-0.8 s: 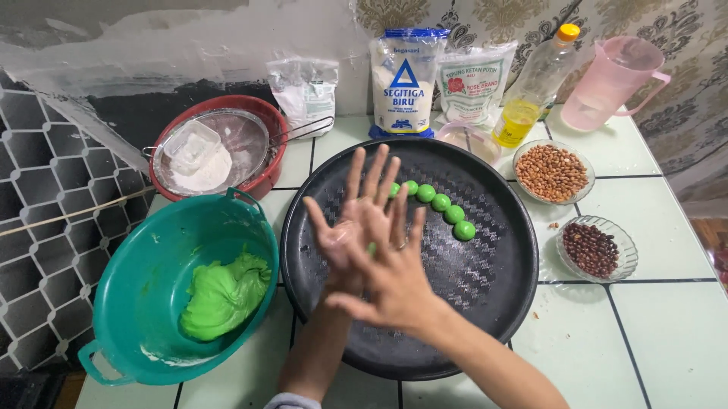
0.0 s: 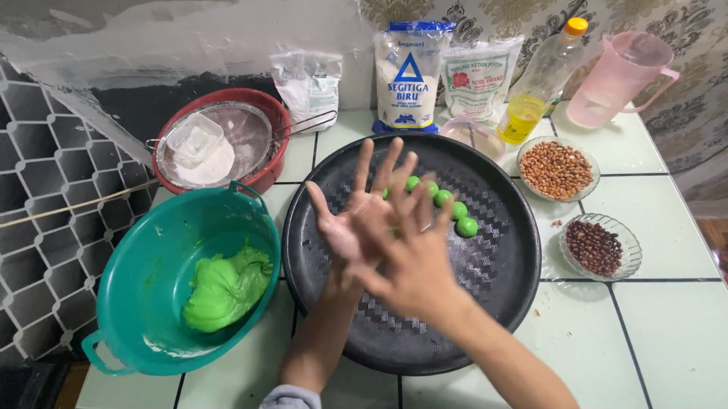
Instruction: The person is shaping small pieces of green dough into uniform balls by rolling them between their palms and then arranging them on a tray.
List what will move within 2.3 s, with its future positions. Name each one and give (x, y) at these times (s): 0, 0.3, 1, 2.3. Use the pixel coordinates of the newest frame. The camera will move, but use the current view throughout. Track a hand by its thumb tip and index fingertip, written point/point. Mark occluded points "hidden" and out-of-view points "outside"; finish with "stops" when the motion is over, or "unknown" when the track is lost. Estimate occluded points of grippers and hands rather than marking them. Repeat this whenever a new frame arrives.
small green dough ball: (392, 237) (399, 235) hidden (417, 252)
left hand: (311, 182)/(381, 142) (330, 198)/(406, 173) (350, 219)/(391, 188) (346, 280)/(363, 173)
right hand: (342, 264)/(367, 193) (354, 235)/(379, 163) (336, 265)/(354, 193) (484, 219)/(458, 148)

